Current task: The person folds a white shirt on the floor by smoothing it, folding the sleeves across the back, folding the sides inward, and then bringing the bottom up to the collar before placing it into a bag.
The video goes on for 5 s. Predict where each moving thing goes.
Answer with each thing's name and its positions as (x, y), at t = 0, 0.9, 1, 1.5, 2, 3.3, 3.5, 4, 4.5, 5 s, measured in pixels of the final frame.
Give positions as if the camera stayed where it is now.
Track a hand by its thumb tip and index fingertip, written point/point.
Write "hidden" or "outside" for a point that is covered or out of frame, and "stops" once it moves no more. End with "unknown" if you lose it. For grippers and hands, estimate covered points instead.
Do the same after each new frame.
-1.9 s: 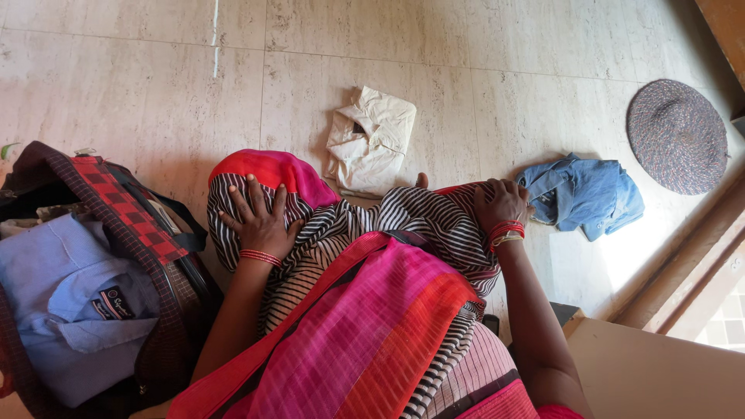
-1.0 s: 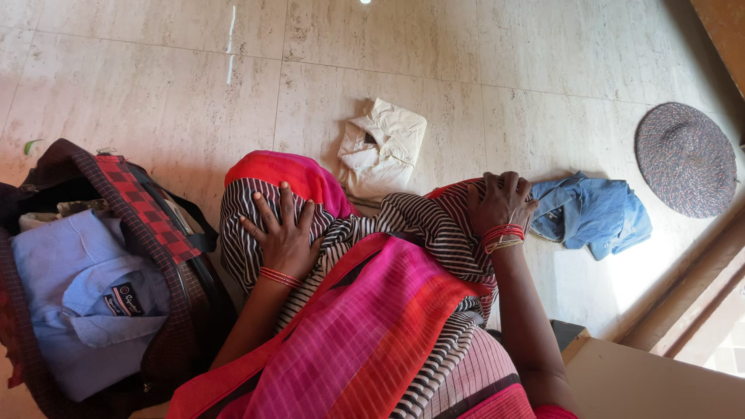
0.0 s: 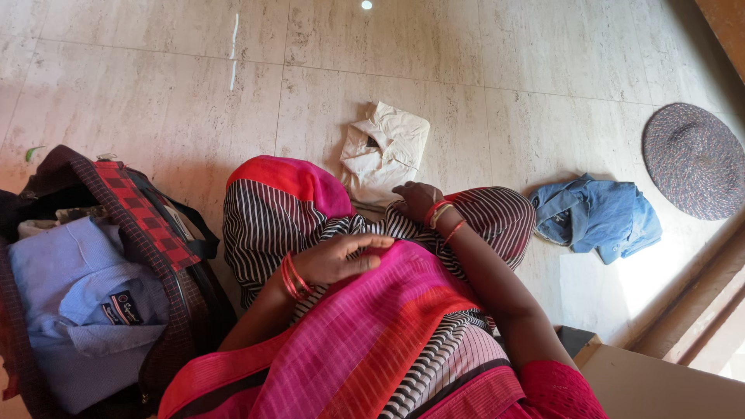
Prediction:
left hand: (377, 264)/(392, 241) (361, 204)/(363, 173) (363, 205)/(363, 174) (366, 205)/(360, 175) (367, 205)/(359, 177) (368, 203)/(361, 175) stops
right hand: (396, 206)/(396, 190) (385, 202)/(388, 175) (386, 206)/(387, 175) (385, 203)/(384, 175) (386, 204)/(384, 177) (383, 199)/(384, 174) (379, 190)/(389, 167) (368, 197)/(371, 172) (383, 183)/(395, 159) (386, 180)/(402, 157)

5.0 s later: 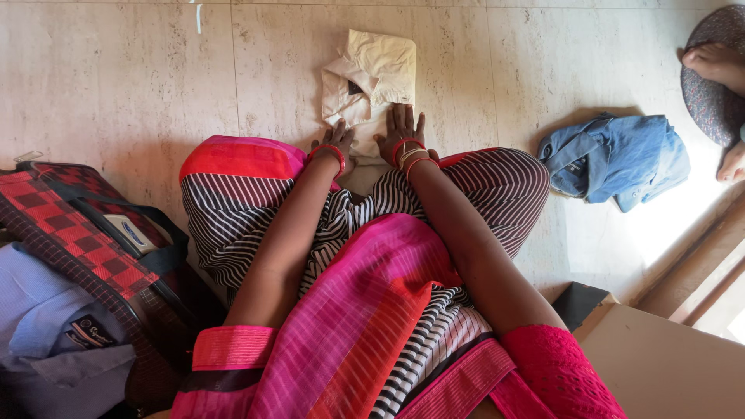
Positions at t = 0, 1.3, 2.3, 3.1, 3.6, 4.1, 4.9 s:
white collared shirt: (370, 88) (353, 104) (345, 118) (350, 120) (350, 120) (350, 120) (359, 120)
left hand: (355, 165)/(351, 127) (351, 133)/(326, 108) (357, 135)/(351, 98) (354, 155)/(349, 112) (357, 158)/(343, 111) (318, 115)/(289, 93) (335, 123)/(314, 103)
right hand: (375, 135)/(392, 106) (363, 131)/(375, 108) (345, 122)/(369, 99) (338, 129)/(366, 102) (350, 117)/(382, 95) (380, 112)/(417, 95) (386, 123)/(409, 97)

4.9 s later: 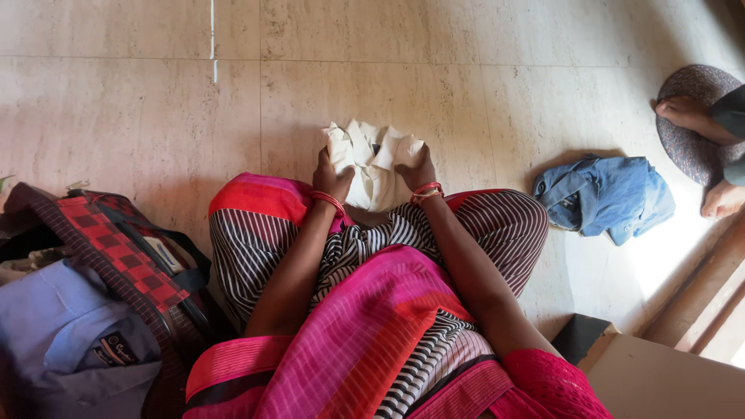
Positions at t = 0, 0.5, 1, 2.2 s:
white collared shirt: (372, 164) (282, 193) outside (39, 346)
left hand: (352, 167)/(333, 149) (252, 226)/(212, 203) outside (24, 348)/(8, 336)
right hand: (396, 167)/(417, 145) (336, 188)/(356, 143) outside (372, 215)/(362, 187)

